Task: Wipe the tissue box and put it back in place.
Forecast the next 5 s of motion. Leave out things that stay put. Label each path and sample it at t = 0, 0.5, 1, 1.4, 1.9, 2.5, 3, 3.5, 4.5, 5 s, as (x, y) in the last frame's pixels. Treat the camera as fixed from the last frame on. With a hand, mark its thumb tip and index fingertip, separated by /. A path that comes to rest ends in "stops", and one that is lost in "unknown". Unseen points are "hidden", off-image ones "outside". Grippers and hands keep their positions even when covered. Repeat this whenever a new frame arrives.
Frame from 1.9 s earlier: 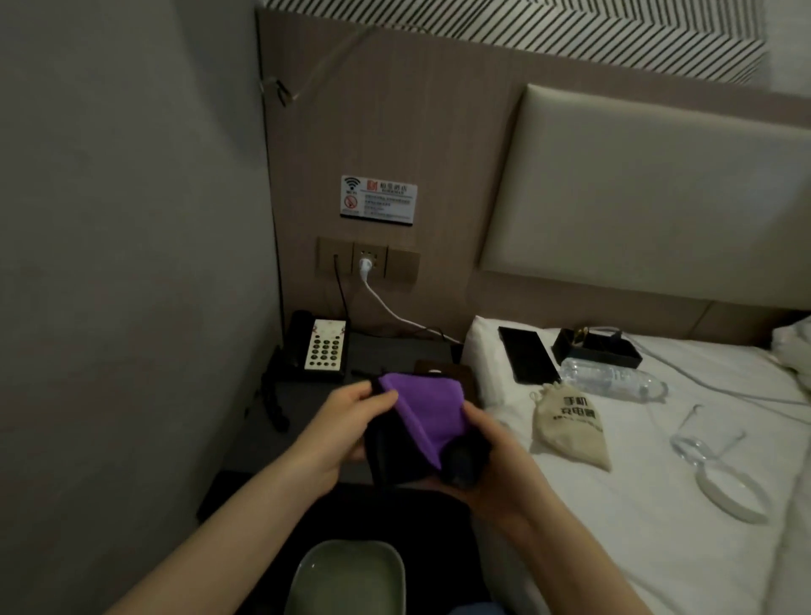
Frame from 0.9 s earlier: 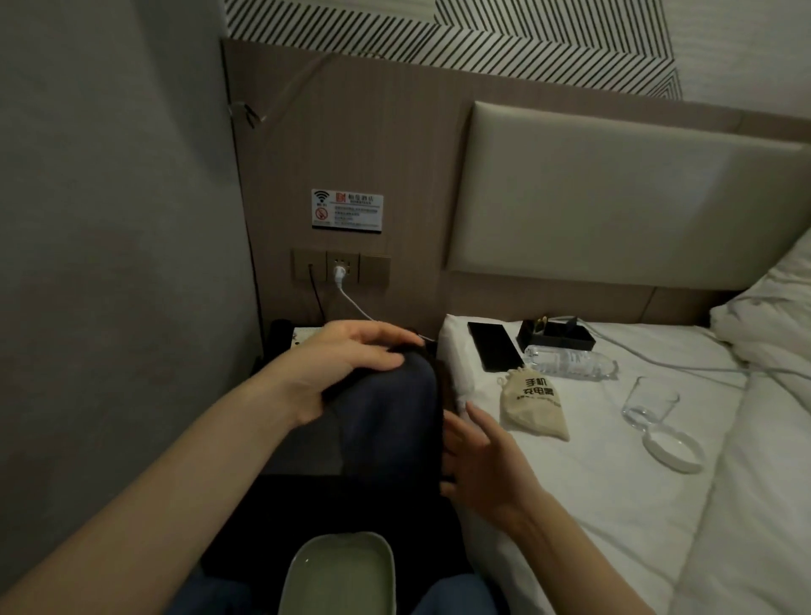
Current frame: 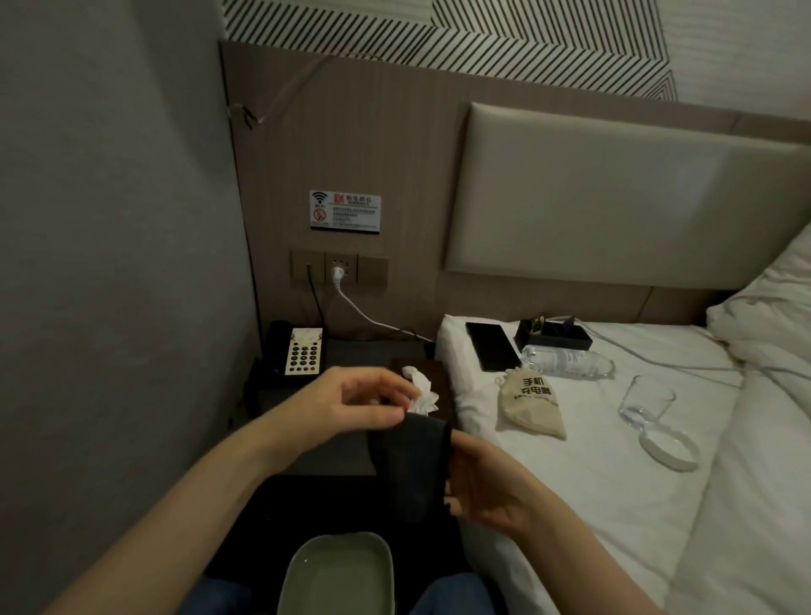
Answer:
purple and grey cleaning cloth: (412, 463) (430, 438) (453, 461) (458, 422) (418, 403) (314, 400) (321, 402) (320, 405) (476, 390) (569, 439)
beige printed drawstring pouch: (531, 402) (531, 402) (531, 402) (526, 400) (486, 364) (356, 352) (343, 354) stops
left hand: (409, 414)/(425, 390) (424, 421)/(428, 417) (446, 448)/(444, 441) (451, 413)/(444, 397) (410, 397)/(403, 380) (307, 395)/(304, 379) (314, 398)/(313, 384) (313, 403)/(311, 386) (467, 380)/(461, 361) (557, 432)/(553, 411)
right hand: (431, 431)/(402, 440) (457, 413)/(437, 418) (534, 385)/(564, 388) (520, 402)/(537, 402) (482, 367)/(486, 359) (348, 349)/(359, 346) (340, 353)/(352, 345) (341, 354)/(348, 342) (513, 376)/(512, 356) (623, 433)/(616, 413)

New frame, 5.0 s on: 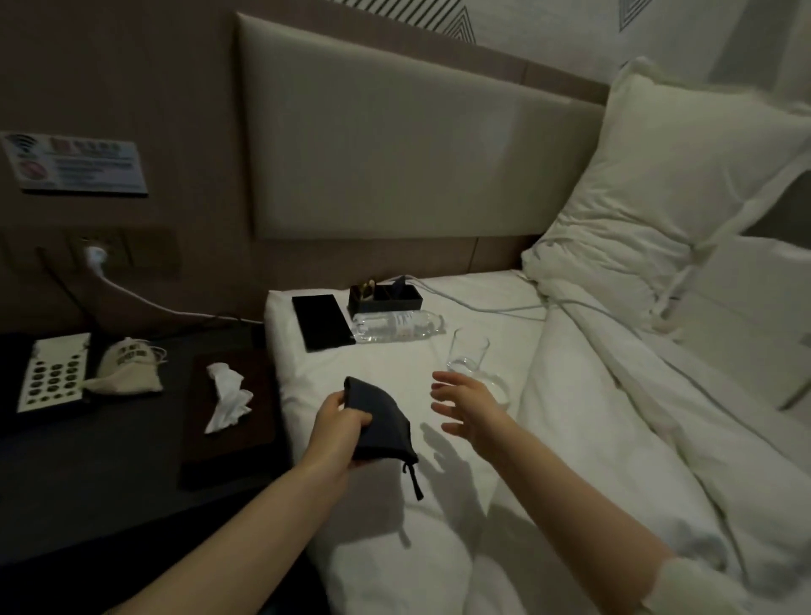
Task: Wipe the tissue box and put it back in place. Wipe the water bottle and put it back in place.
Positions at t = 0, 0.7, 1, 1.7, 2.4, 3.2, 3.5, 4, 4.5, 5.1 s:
purple and grey cleaning cloth: (379, 422) (393, 434) (370, 379) (327, 377) (310, 404) (225, 505) (157, 560) outside outside (12, 534)
clear plastic water bottle: (398, 327) (398, 327) (398, 327) (400, 327) (389, 369) (386, 433) (368, 432) (167, 450) (71, 501) (86, 446)
left hand: (365, 418)/(362, 393) (380, 428)/(374, 405) (360, 375)/(351, 356) (314, 374)/(308, 356) (296, 398)/(293, 380) (216, 494)/(218, 462) (129, 531)/(143, 500) outside/(46, 454) outside (38, 466)/(135, 446)
right hand: (434, 399)/(429, 378) (431, 387)/(429, 372) (402, 346)/(399, 344) (371, 308)/(385, 326) (378, 365)/(386, 370) (351, 450)/(398, 400) (341, 468)/(378, 412) outside/(137, 452) outside (110, 607)/(81, 452)

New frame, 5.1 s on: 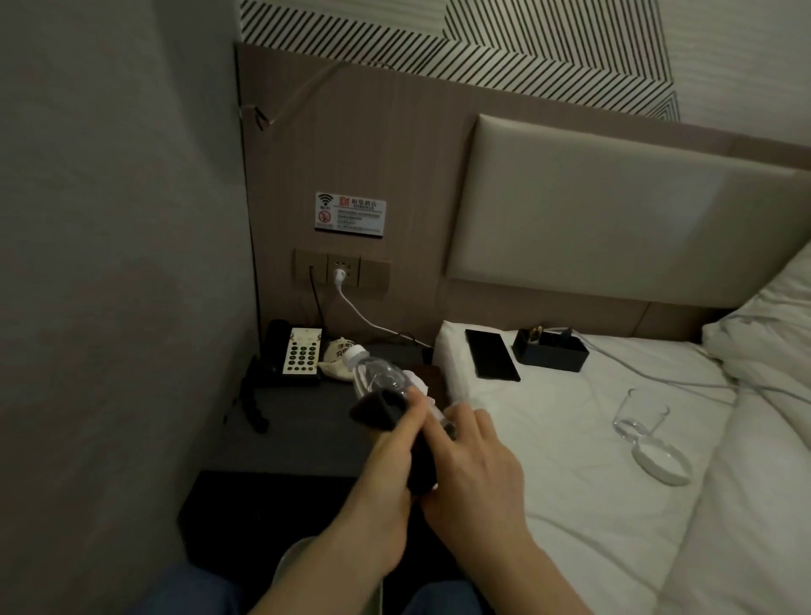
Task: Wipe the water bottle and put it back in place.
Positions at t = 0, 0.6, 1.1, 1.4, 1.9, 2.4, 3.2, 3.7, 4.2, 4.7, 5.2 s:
purple and grey cleaning cloth: (395, 429) (358, 427) (423, 476) (425, 448) (378, 400) (364, 414) (342, 453) (381, 339) (367, 328) (365, 342) (344, 353)
clear plastic water bottle: (399, 396) (381, 407) (415, 497) (430, 465) (451, 390) (425, 382) (406, 394) (410, 293) (413, 320) (414, 335) (412, 333)
left hand: (426, 392)/(444, 401) (395, 393)/(416, 399) (434, 433)/(455, 464) (469, 492)/(432, 410) (367, 388)/(378, 374) (358, 416)/(364, 394) (359, 403)/(379, 421) (386, 331)/(384, 330) (365, 325)/(365, 320) (363, 339)/(363, 334) (334, 340)/(335, 342)
right hand: (413, 499)/(413, 396) (372, 490)/(391, 389) (415, 370)/(401, 388) (441, 364)/(441, 370) (508, 307)/(516, 337) (459, 290)/(473, 318) (438, 293)/(451, 315) (413, 230)/(424, 244) (412, 278)/(423, 286) (403, 306)/(418, 305) (403, 301)/(407, 277)

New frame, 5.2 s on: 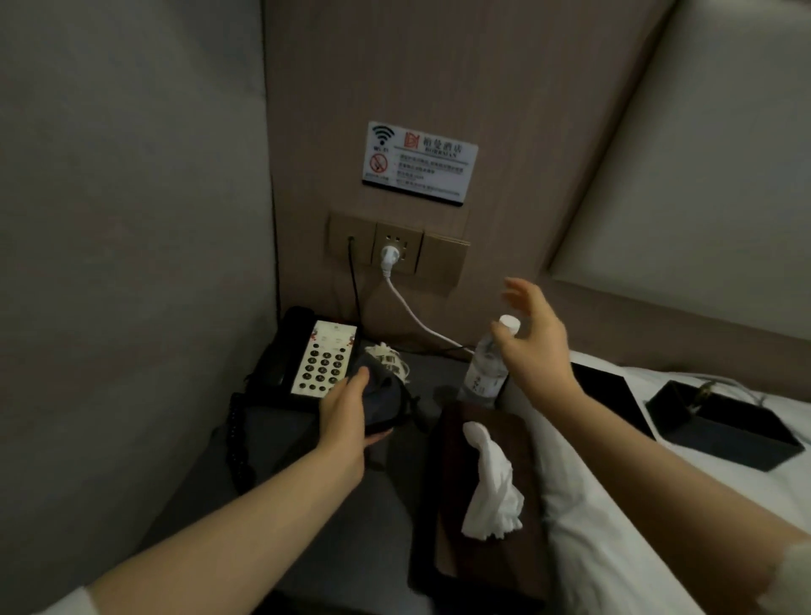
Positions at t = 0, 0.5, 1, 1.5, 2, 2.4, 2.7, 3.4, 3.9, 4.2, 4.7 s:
purple and grey cleaning cloth: (380, 393) (323, 614) outside outside outside outside outside outside outside outside outside
left hand: (365, 370)/(367, 372) (307, 552)/(326, 565) outside outside outside outside outside outside outside outside outside
right hand: (492, 322)/(505, 280) (347, 570)/(327, 588) outside outside outside outside outside outside outside outside outside

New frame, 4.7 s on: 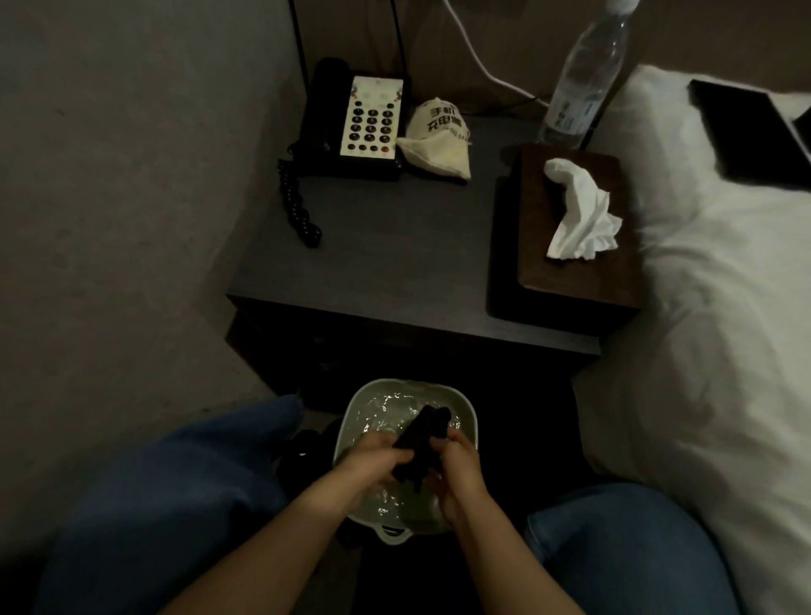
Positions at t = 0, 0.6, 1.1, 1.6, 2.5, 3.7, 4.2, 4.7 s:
purple and grey cleaning cloth: (422, 444) (405, 456) (425, 445) (415, 454) (415, 430) (403, 429) (429, 420) (422, 425)
left hand: (411, 454)/(405, 447) (399, 494)/(396, 467) (412, 454)/(432, 429) (414, 481)/(423, 469) (405, 440)/(400, 428) (425, 455)/(414, 466) (409, 425)/(427, 394) (410, 423)/(423, 400)
right hand: (430, 447)/(428, 426) (425, 463)/(422, 473) (435, 413)/(405, 418) (411, 420)/(416, 409) (422, 423)/(424, 405) (419, 420)/(413, 398) (425, 430)/(426, 440) (420, 439)/(420, 449)

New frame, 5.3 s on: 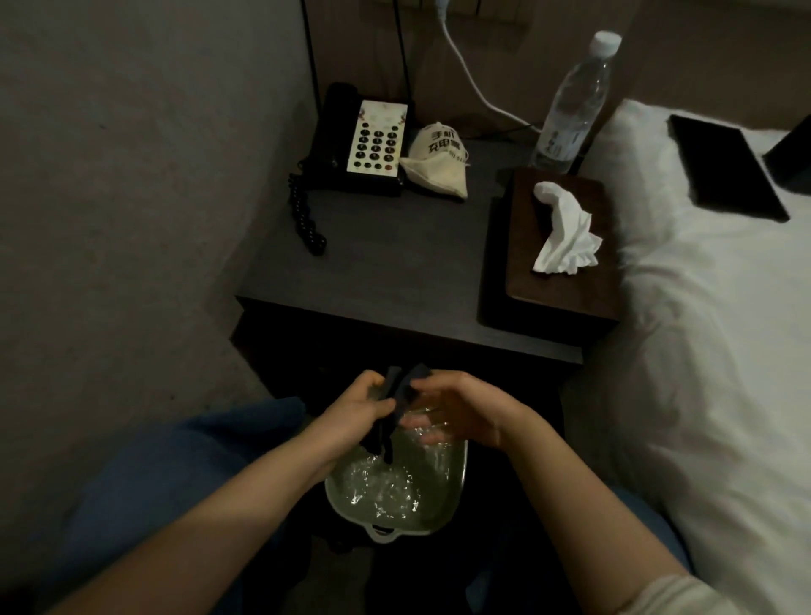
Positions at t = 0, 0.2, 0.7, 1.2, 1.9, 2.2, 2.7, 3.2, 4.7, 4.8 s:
purple and grey cleaning cloth: (395, 406) (400, 398) (381, 390) (426, 373) (524, 344) (500, 440) hidden (544, 296) (658, 190) (694, 200)
left hand: (395, 396)/(396, 393) (404, 391)/(400, 395) (354, 347)/(367, 347) (415, 383)/(405, 370) (356, 49)/outside (530, 132)/(498, 221) (585, 190)/(661, 226) (641, 87)/(536, 255) outside unknown
right hand: (409, 391)/(400, 392) (408, 389)/(400, 370) (410, 382)/(401, 374) (418, 322)/(422, 336) (519, 211)/(547, 205) (556, 201)/(592, 193) unknown

